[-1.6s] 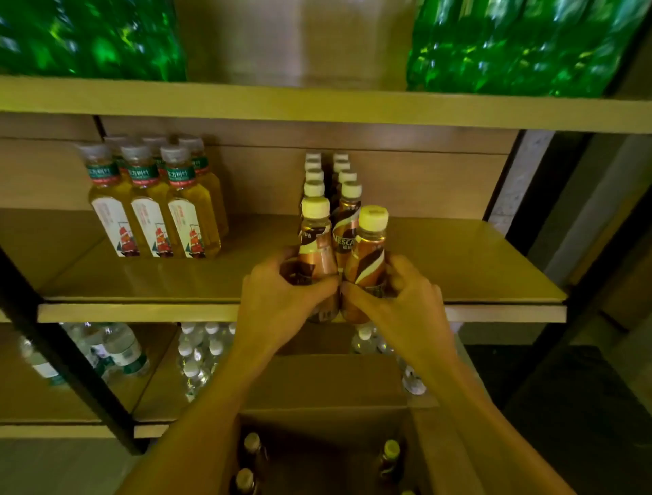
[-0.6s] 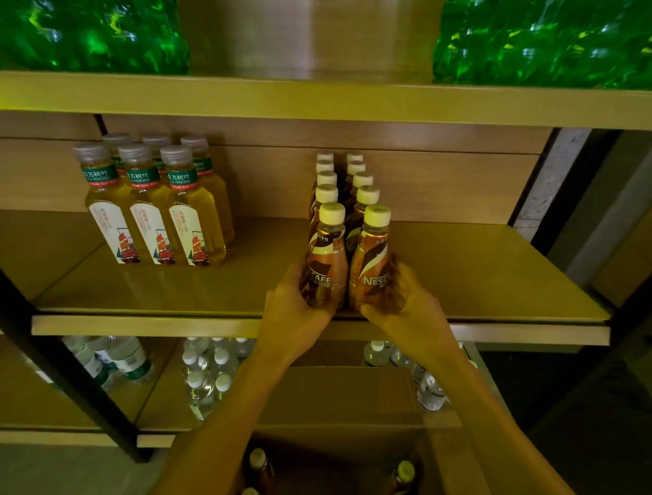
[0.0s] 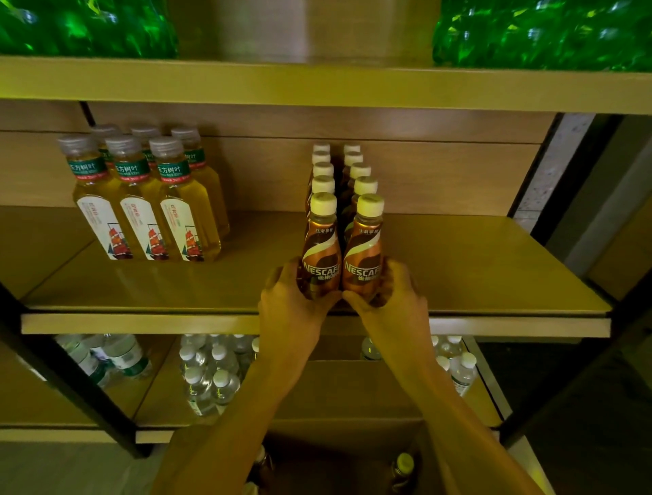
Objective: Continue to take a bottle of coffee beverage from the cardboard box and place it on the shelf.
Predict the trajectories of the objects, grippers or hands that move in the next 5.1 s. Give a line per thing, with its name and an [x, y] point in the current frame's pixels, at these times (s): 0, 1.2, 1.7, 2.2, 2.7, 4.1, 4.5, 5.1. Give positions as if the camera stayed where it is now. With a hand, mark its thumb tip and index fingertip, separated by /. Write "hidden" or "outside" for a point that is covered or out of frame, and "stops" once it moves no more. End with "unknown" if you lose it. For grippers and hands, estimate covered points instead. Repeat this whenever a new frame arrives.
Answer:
Nescafe coffee bottle: [263, 462] [263, 462] [263, 462] [261, 464] [262, 463] [485, 234] [458, 245] [452, 244]
Nescafe coffee bottle: [401, 472] [401, 472] [401, 472] [399, 474] [396, 470] [528, 256] [499, 246] [490, 246]
left hand: [342, 291]/[306, 261] [319, 492]/[295, 463] [304, 471]/[276, 471] [280, 456]/[274, 468] [252, 464]/[244, 475] [490, 246]/[489, 234] [459, 254]/[452, 238] [464, 281]/[437, 241]
right hand: [342, 296]/[375, 264] [377, 482]/[390, 456] [363, 491]/[382, 481] [388, 477]/[392, 465] [384, 476]/[390, 479] [492, 261]/[497, 264] [467, 256]/[477, 255] [470, 292]/[484, 228]

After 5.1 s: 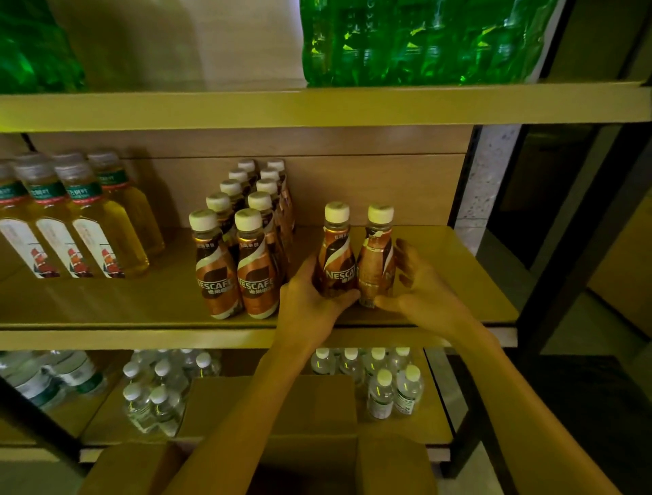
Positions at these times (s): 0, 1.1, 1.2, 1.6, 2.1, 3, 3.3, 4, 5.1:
Nescafe coffee bottle: [336, 255] [337, 237] [335, 228] [335, 205] [335, 193] stops
Nescafe coffee bottle: [376, 256] [374, 236] [370, 227] [364, 205] [362, 193] stops
left hand: [358, 291]/[334, 252] [354, 270]/[329, 252] [352, 261]/[329, 244] [342, 232]/[326, 220] [345, 221]/[329, 210] [364, 256]/[343, 253] [353, 321]/[328, 310] outside/[252, 485] outside
right hand: [364, 303]/[390, 238] [356, 275]/[384, 255] [351, 265]/[382, 243] [352, 238]/[374, 221] [350, 226]/[373, 211] [392, 265]/[408, 264] [389, 331]/[406, 316] outside/[327, 479] outside

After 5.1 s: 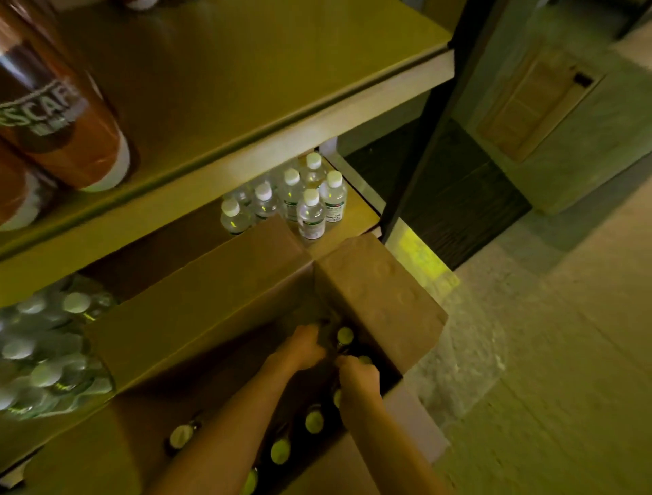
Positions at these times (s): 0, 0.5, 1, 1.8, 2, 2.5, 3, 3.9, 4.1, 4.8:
Nescafe coffee bottle: [338, 341] [334, 339] [330, 336] [269, 282] [220, 111] outside outside outside outside outside
Nescafe coffee bottle: [359, 368] [358, 368] [357, 367] [389, 264] [427, 67] outside outside outside outside outside

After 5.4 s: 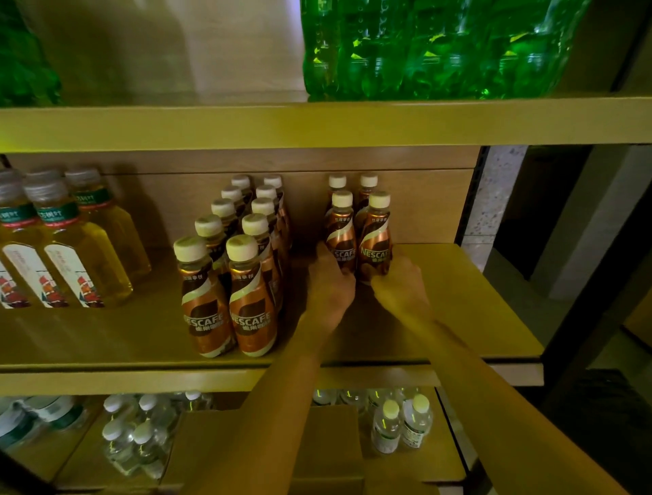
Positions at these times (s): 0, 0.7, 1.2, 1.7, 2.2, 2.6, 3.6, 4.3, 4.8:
Nescafe coffee bottle: [340, 237] [340, 224] [338, 224] [341, 211] stops
Nescafe coffee bottle: [375, 238] [372, 224] [371, 224] [372, 218] stops
left hand: [350, 266]/[330, 242] [348, 255]/[332, 237] [356, 265]/[335, 245] [374, 353]/[347, 328] outside/[266, 446] outside unknown
right hand: [365, 267]/[377, 252] [363, 254]/[377, 236] [369, 271]/[380, 251] [384, 344]/[400, 336] [314, 493]/[331, 455] outside outside outside outside

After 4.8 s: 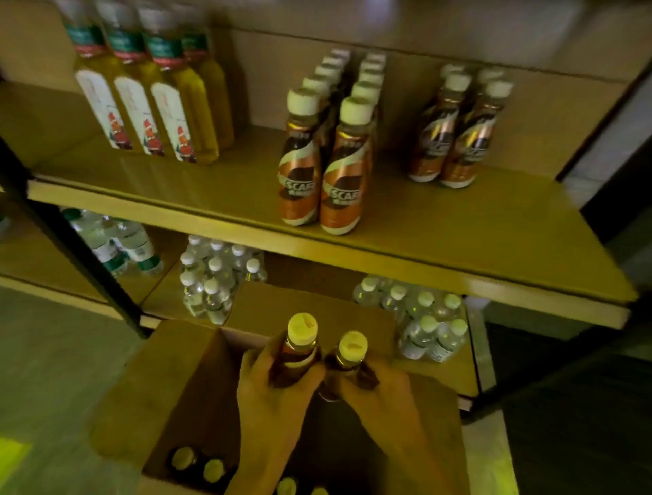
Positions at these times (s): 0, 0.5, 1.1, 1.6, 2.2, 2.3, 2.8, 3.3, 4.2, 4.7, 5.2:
Nescafe coffee bottle: [296, 355] [491, 191] [451, 176] [452, 173] [448, 175] [448, 167] [448, 139] [450, 139] [470, 100] stops
Nescafe coffee bottle: [344, 365] [594, 222] [502, 189] [499, 189] [497, 187] [494, 178] [490, 147] [488, 149] [492, 133] stops
left hand: [325, 367]/[299, 332] [504, 231]/[492, 204] [462, 192]/[454, 170] [456, 228]/[431, 193] [450, 228]/[422, 206] [452, 217]/[423, 199] [450, 190]/[431, 170] [456, 191]/[428, 173] [398, 334]/[378, 294] [292, 422]/[290, 388] [270, 478]/[292, 469]
right hand: [329, 378]/[335, 370] [546, 221]/[532, 210] [480, 180]/[483, 170] [449, 234]/[494, 208] [458, 224]/[491, 199] [458, 217]/[484, 200] [460, 187]/[484, 166] [459, 189]/[494, 169] [415, 340]/[436, 322] [336, 432]/[341, 401] [337, 493]/[329, 477]

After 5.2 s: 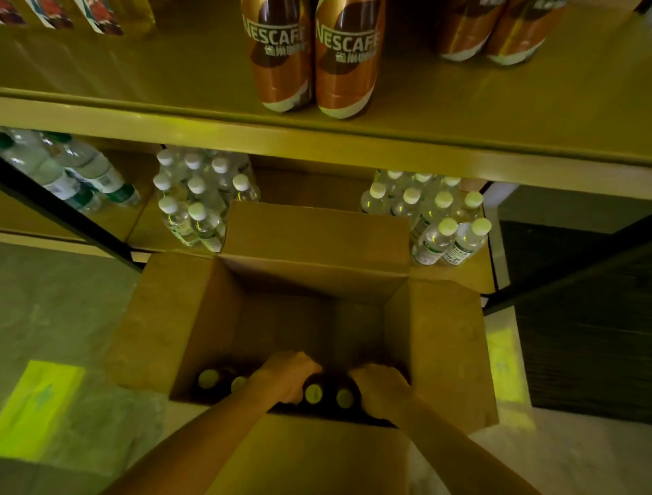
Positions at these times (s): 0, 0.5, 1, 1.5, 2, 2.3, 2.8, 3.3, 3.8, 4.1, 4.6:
Nescafe coffee bottle: [314, 393] [315, 393] [318, 338] [385, 230] outside outside outside outside outside outside outside
Nescafe coffee bottle: [344, 397] [344, 396] [350, 361] [471, 250] outside outside outside [602, 11] [606, 8] outside outside
left hand: [296, 389]/[316, 379] [306, 384]/[318, 385] [332, 362]/[337, 325] [394, 261]/[392, 218] outside outside [531, 76]/outside [525, 102]/[487, 26] [511, 99]/[473, 30] [506, 79]/[472, 33] [507, 61]/[473, 16]
right hand: [361, 394]/[352, 381] [331, 373]/[332, 372] [341, 372]/[335, 347] [449, 260]/[451, 223] outside outside [551, 76]/[637, 18] [524, 107]/[576, 35] [510, 103]/[569, 47] [510, 82]/[553, 43] [506, 64]/[550, 32]

